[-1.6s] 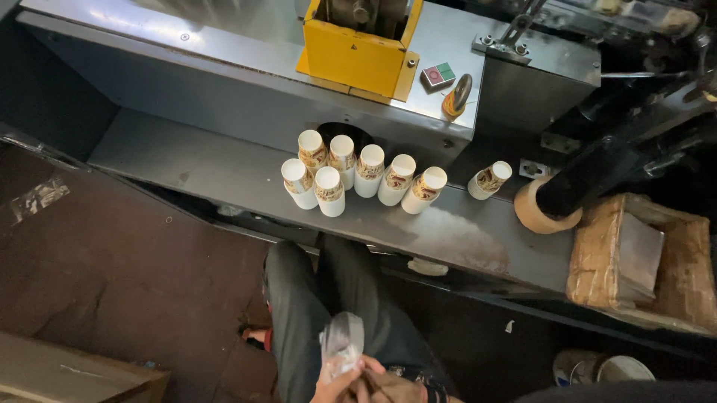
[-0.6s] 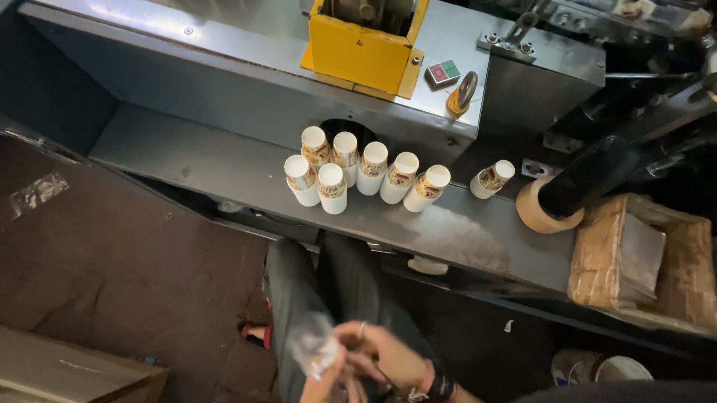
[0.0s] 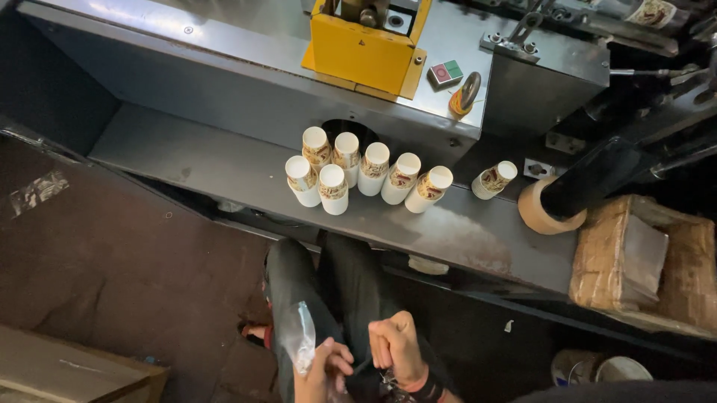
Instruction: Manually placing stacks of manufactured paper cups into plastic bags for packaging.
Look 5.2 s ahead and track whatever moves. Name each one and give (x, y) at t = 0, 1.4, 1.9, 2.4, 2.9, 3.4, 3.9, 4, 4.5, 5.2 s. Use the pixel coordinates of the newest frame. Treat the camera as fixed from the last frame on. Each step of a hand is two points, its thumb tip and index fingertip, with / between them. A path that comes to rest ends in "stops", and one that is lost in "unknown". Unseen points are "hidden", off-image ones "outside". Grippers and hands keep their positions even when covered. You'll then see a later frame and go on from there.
short stack of paper cups: (428, 189) (428, 189) (428, 189) (428, 189) (428, 189) (428, 189) (428, 189) (428, 189) (428, 189) (358, 376)
clear plastic bag: (300, 338) (338, 325) (345, 324) (355, 339) (402, 309) (354, 336) (367, 339) (382, 375) (435, 218) (357, 369)
clear plastic bag: hidden hidden hidden hidden (308, 316) (312, 309) (330, 273) (334, 264) (360, 210) (337, 317)
left hand: (328, 341)/(339, 342) (362, 337)/(347, 312) (372, 351)/(343, 304) (355, 338)/(371, 337) (342, 338)/(347, 334) (335, 321)/(354, 328) (365, 358)/(365, 346) (374, 372)/(380, 366) (426, 206)/(430, 206) (361, 342)/(360, 342)
right hand: (374, 320)/(383, 356) (395, 307)/(393, 301) (358, 319)/(354, 298) (360, 313)/(362, 295) (421, 274)/(413, 280) (377, 297)/(371, 302) (368, 354)/(375, 364) (386, 377)/(384, 377) (460, 183)/(457, 177) (357, 382)/(353, 371)

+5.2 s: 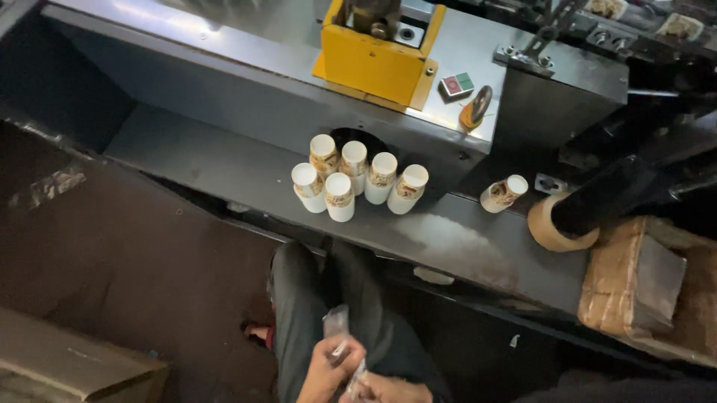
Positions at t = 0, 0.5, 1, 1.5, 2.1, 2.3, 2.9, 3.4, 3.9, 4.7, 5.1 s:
short stack of paper cups: (354, 387) (332, 398) outside hidden hidden hidden hidden hidden hidden hidden hidden
short stack of paper cups: (339, 197) (339, 197) (339, 197) (339, 197) (339, 197) (339, 197) (339, 197) (339, 197) (342, 211) (333, 378) (335, 376)
clear plastic bag: (354, 381) (333, 392) outside hidden hidden hidden hidden hidden hidden hidden hidden
clear plastic bag: (336, 325) (279, 347) outside (290, 355) (317, 376) (319, 375) (313, 375) (335, 394) (318, 221) (334, 372) (335, 364)
clear plastic bag: hidden hidden hidden hidden hidden hidden hidden hidden (277, 211) (312, 319) (322, 335)
left hand: (359, 353)/(358, 352) (332, 359)/(335, 342) outside/(139, 397) (328, 351)/(324, 333) (328, 336)/(344, 335) (340, 341)/(346, 333) (330, 348)/(335, 357) (353, 371)/(356, 377) (314, 221)/(321, 218) (337, 341)/(340, 341) (335, 367)/(336, 353)
right hand: (353, 393)/(350, 381) (344, 351)/(337, 343) (357, 306)/(350, 301) (334, 343)/(340, 351) (346, 328)/(343, 346) (338, 324)/(333, 320) (347, 330)/(349, 348) (367, 384)/(367, 384) (352, 201)/(353, 196) (348, 365)/(341, 355) (349, 331)/(344, 344)

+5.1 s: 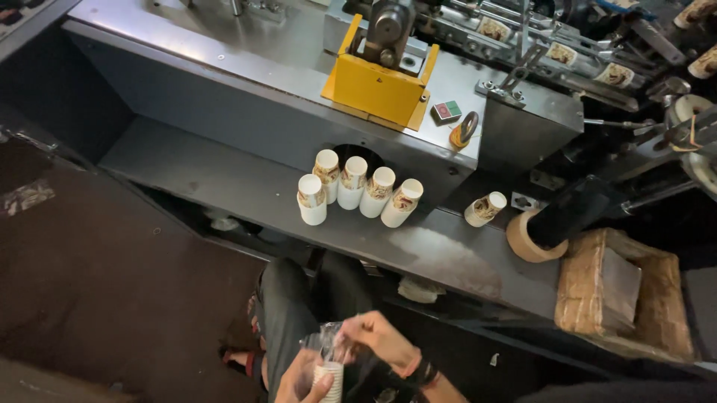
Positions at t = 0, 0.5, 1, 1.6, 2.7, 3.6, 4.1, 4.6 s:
short stack of paper cups: (327, 382) outside outside hidden hidden hidden hidden hidden
short stack of paper cups: (311, 199) (311, 199) (311, 199) (311, 199) (311, 199) (311, 199) (303, 206) (316, 291)
clear plastic bag: (328, 367) outside outside hidden hidden hidden hidden hidden
clear plastic bag: (310, 346) (206, 391) (239, 395) (322, 334) (327, 359) (303, 275) (285, 213) (310, 299)
left hand: (324, 377)/(324, 364) (233, 396)/(240, 392) (243, 382)/(223, 365) (355, 373)/(306, 318) (320, 355)/(327, 341) (325, 367)/(317, 363) (286, 178)/(290, 180) (320, 270)/(313, 258)
right hand: (340, 336)/(335, 350) (328, 354)/(320, 338) (306, 355)/(299, 339) (330, 335)/(327, 312) (330, 338)/(323, 338) (418, 358)/(417, 365) (348, 205)/(326, 201) (342, 266)/(339, 247)

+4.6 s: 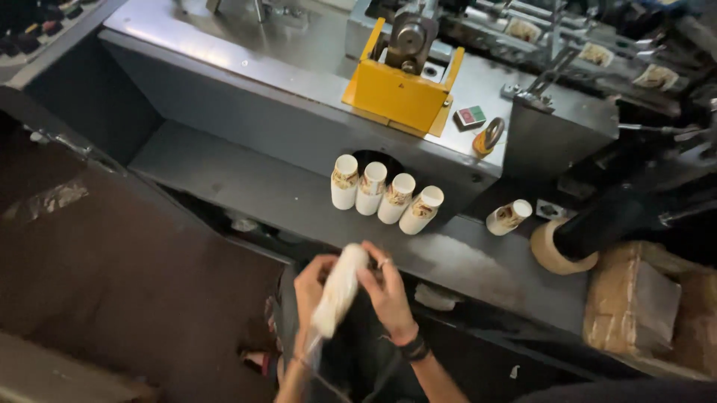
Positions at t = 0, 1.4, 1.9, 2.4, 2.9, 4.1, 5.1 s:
long stack of paper cups: hidden hidden hidden hidden (389, 345) (474, 265) (520, 189)
right hand: (368, 268)/(365, 249) (520, 294)/(517, 274) unknown

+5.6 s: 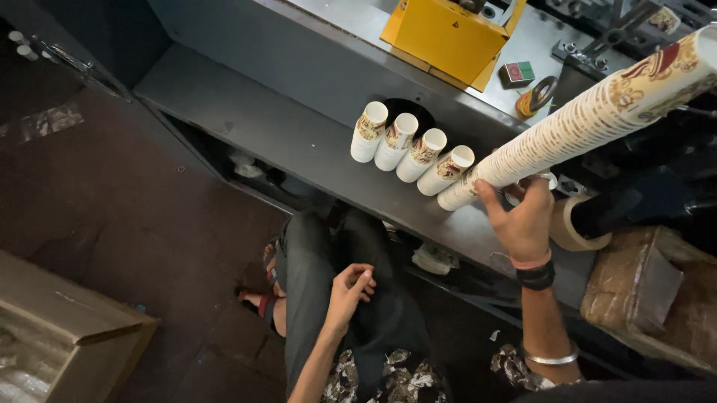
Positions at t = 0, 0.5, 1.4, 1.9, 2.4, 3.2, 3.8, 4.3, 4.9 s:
long stack of paper cups: (577, 125) (612, 129) (532, 188) (591, 185) (527, 228) (536, 220) (520, 224) (520, 224) (602, 238)
right hand: (478, 184)/(499, 158) (514, 180)/(541, 147) (497, 208)/(515, 193) (531, 205)/(570, 169) (509, 235)/(535, 219) (535, 224)/(569, 196) (566, 190)/(605, 174) (552, 221)/(581, 200) (574, 241)/(599, 221)

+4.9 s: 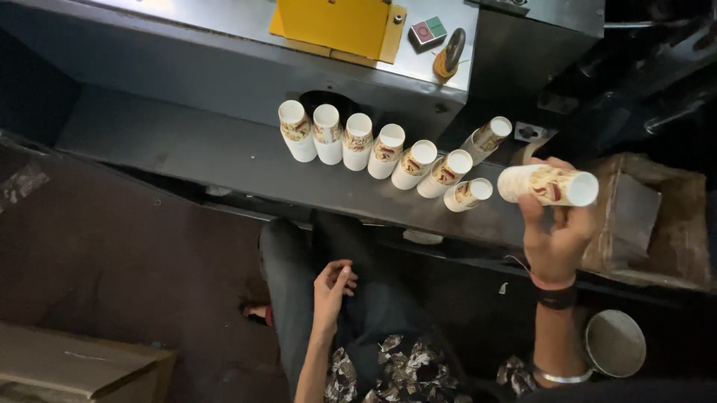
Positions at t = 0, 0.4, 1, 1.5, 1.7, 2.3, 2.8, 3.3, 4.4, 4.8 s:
long stack of paper cups: (546, 186) (499, 204) (525, 202) (478, 184) stops
bunch of clear plastic bags: (634, 218) (634, 218) (634, 218) (634, 218) (634, 218) (634, 218) (641, 212) (650, 197) (335, 286) (329, 309)
left hand: (347, 267)/(352, 264) (349, 267)/(353, 264) (350, 265)/(354, 262) (349, 265)/(353, 261) (353, 264)/(357, 261) (353, 263)/(356, 260) (352, 263)/(356, 260) (350, 263)/(355, 260) (346, 294)/(349, 281) (315, 290)/(325, 277)
right hand: (517, 196)/(541, 167) (476, 214)/(502, 205) (494, 211)/(523, 186) (465, 208)/(492, 190) (517, 200)/(528, 189) (538, 188)/(543, 184) (619, 234)/(640, 231) (650, 213)/(651, 204) (356, 278)/(344, 281) (339, 318)/(331, 307)

